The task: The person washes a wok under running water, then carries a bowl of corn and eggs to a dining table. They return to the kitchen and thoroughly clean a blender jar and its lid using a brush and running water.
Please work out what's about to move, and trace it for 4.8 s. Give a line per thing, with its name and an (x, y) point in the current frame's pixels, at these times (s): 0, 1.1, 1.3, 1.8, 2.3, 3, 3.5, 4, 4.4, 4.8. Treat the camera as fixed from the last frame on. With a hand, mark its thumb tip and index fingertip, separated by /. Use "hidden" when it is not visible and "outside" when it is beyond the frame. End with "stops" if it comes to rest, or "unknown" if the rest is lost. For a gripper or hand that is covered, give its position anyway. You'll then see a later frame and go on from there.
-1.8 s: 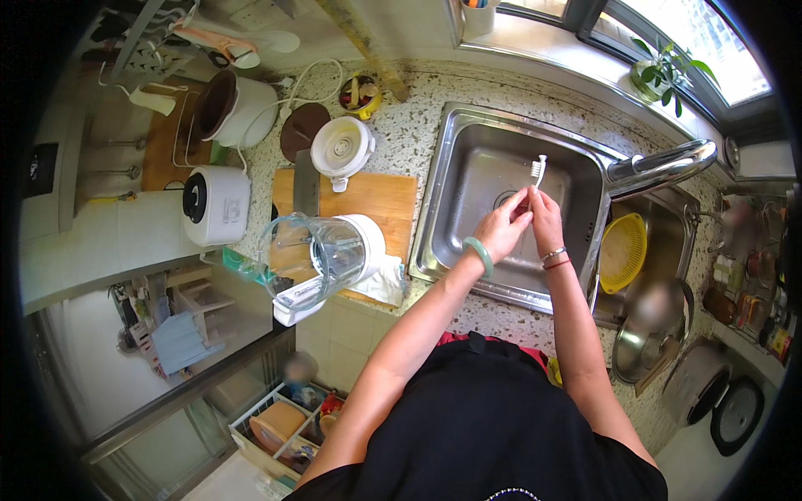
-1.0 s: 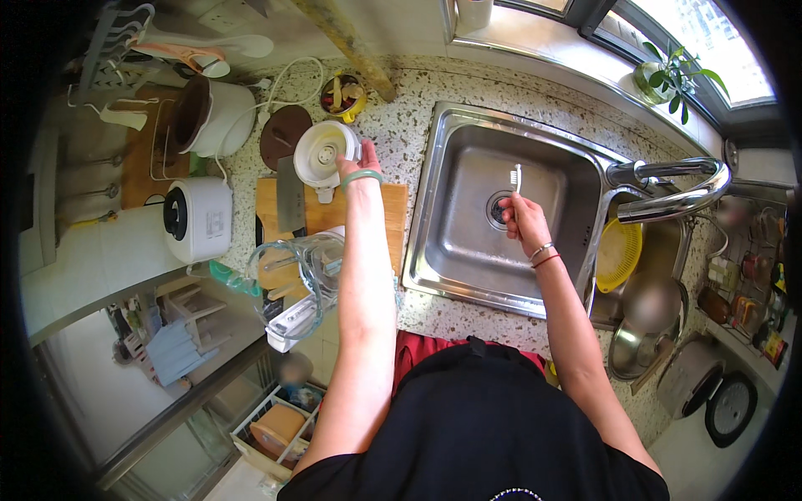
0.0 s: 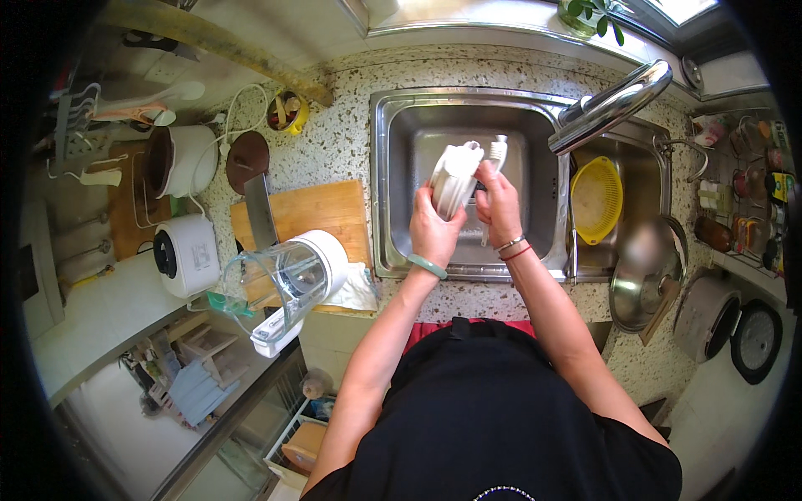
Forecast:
small white cleaning brush: (496, 163) (467, 206) (466, 206) (467, 206) (488, 195) (516, 173) (649, 159) (651, 161) (653, 162) (592, 175)
round white blender lid: (455, 179) (462, 230) (465, 231) (464, 227) (456, 228) (457, 182) (509, 170) (515, 164) (522, 163) (522, 162)
left hand: (459, 206)/(437, 189) (441, 222)/(450, 212) (449, 221)/(458, 205) (448, 220)/(460, 212) (444, 217)/(452, 213) (441, 196)/(436, 180) (481, 163)/(486, 157) (483, 148)/(493, 149) (486, 146)/(500, 147) (489, 146)/(500, 146)
right hand: (483, 168)/(473, 177) (462, 211)/(473, 218) (463, 209)/(472, 217) (462, 213)/(473, 216) (488, 203)/(495, 207) (517, 184)/(517, 188) (609, 127)/(611, 127) (576, 162)/(577, 154) (608, 132)/(610, 134) (588, 152)/(589, 143)

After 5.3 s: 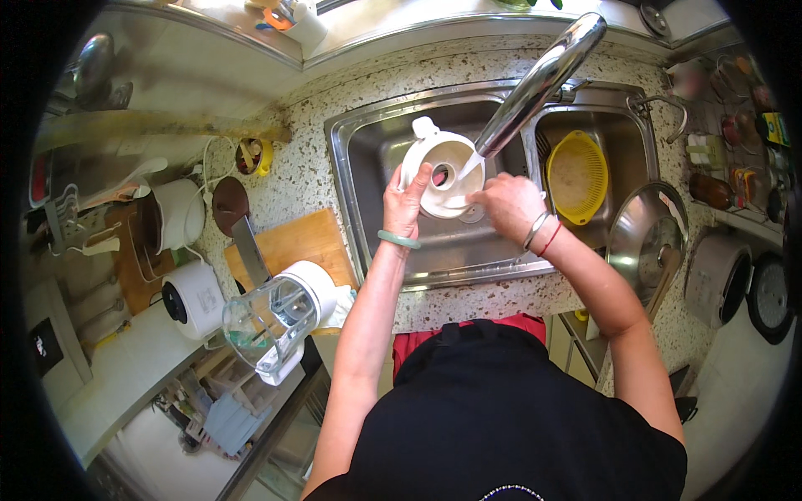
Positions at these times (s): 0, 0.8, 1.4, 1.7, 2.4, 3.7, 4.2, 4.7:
small white cleaning brush: (466, 200) (474, 166) (469, 160) (465, 178) (438, 186) (489, 171) (446, 189) (462, 228)
round white blender lid: (442, 173) (441, 178) (432, 179) (429, 177) (427, 177) (438, 183) (439, 183) (450, 187)
left hand: (424, 166)/(422, 156) (422, 166)/(423, 160) (405, 163)/(415, 163) (419, 172)/(410, 164) (433, 198)/(414, 168) (450, 189)/(421, 159) (455, 205)/(426, 162) (445, 181)/(445, 175)
right hand: (489, 204)/(473, 199) (489, 178)/(482, 174) (481, 179)/(478, 176) (477, 190)/(472, 184) (455, 196)/(443, 174) (488, 186)/(483, 164) (462, 201)/(449, 178) (540, 132)/(535, 131)

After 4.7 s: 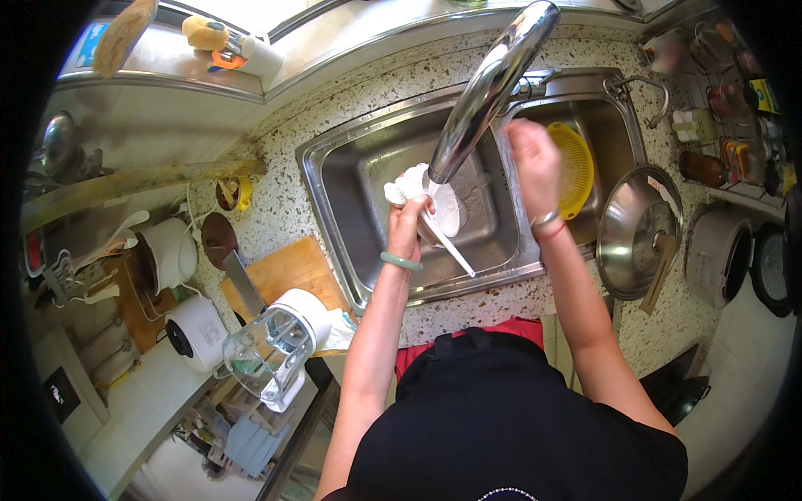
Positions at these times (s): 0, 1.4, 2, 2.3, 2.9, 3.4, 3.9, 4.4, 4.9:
small white cleaning brush: (444, 240) (450, 240) (446, 198) (438, 196) (420, 173) (444, 173) (432, 193) (437, 166) (425, 181)
round white blender lid: (427, 200) (432, 184) (426, 183) (422, 182) (416, 183) (426, 189) (417, 191) (430, 196) (428, 198)
left hand: (421, 195)/(422, 188) (439, 194)/(416, 164) (441, 194)/(418, 163) (445, 211)/(401, 161) (419, 201)/(404, 161) (425, 211)/(404, 166) (416, 218)/(400, 164) (422, 223)/(407, 170) (430, 227)/(407, 171)
right hand: (512, 134)/(507, 133) (537, 66)/(549, 73) (456, 213)/(451, 180) (456, 219)/(441, 197) (441, 204)/(429, 185) (455, 193)/(443, 169) (457, 213)/(442, 192) (457, 193)/(449, 181) (446, 208)/(435, 186)

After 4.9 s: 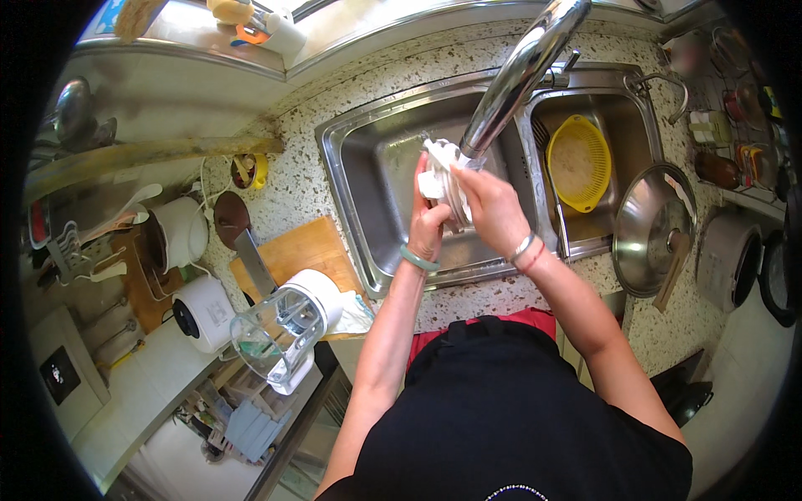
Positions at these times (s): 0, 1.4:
small white cleaning brush: (446, 163) (453, 184)
round white blender lid: (447, 182) (428, 165)
right hand: (467, 190)/(456, 169) (470, 208)/(457, 179)

